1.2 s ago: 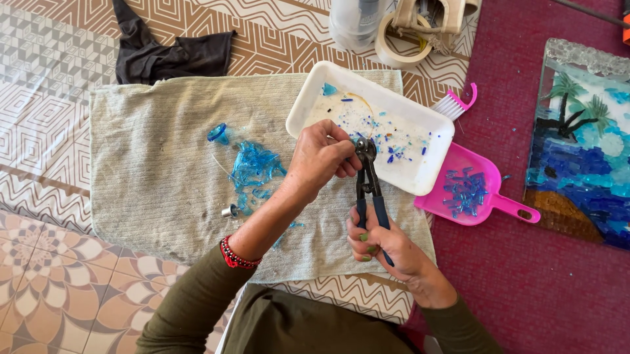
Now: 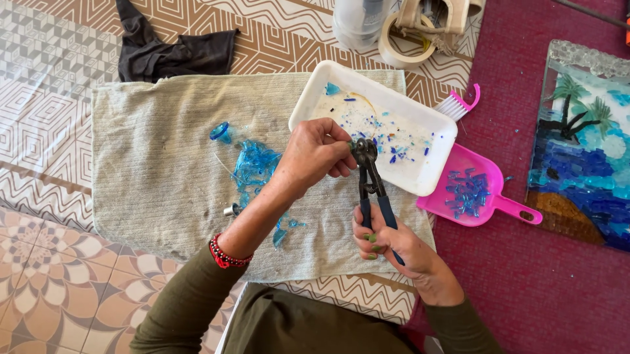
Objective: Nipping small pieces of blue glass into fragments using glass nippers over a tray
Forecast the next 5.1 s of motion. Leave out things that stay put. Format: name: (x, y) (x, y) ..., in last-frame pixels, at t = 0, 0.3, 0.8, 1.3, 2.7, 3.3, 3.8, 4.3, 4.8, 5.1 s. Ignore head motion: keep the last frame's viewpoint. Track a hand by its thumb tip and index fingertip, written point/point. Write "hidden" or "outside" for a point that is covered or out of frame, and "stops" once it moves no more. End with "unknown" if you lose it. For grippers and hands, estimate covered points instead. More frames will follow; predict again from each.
small blue glass piece: (354, 144) (353, 143) (351, 142) (354, 140) (353, 144) (360, 139) (363, 137) (355, 138) (357, 130) (361, 127)
left hand: (345, 150)/(350, 146) (344, 149)/(350, 147) (343, 149)/(350, 146) (343, 146)/(351, 143) (343, 147)/(353, 146) (351, 143)/(360, 137) (352, 146)/(355, 135) (349, 126)/(355, 117) (356, 137)/(355, 119) (363, 139)/(357, 124)

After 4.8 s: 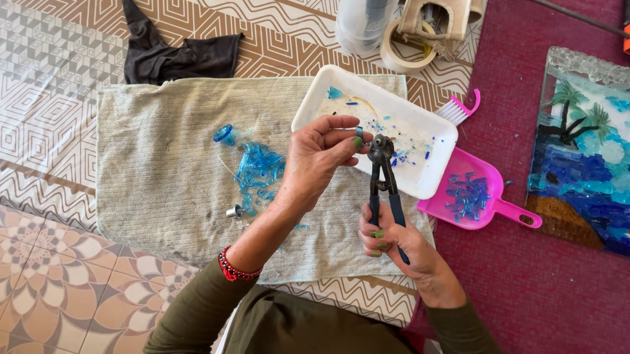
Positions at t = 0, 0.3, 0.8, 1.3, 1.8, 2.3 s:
left hand: (359, 140)/(358, 122) (365, 142)/(359, 127) (362, 148)/(355, 132) (364, 155)/(356, 145) (358, 156)/(356, 137) (359, 153)/(357, 137)

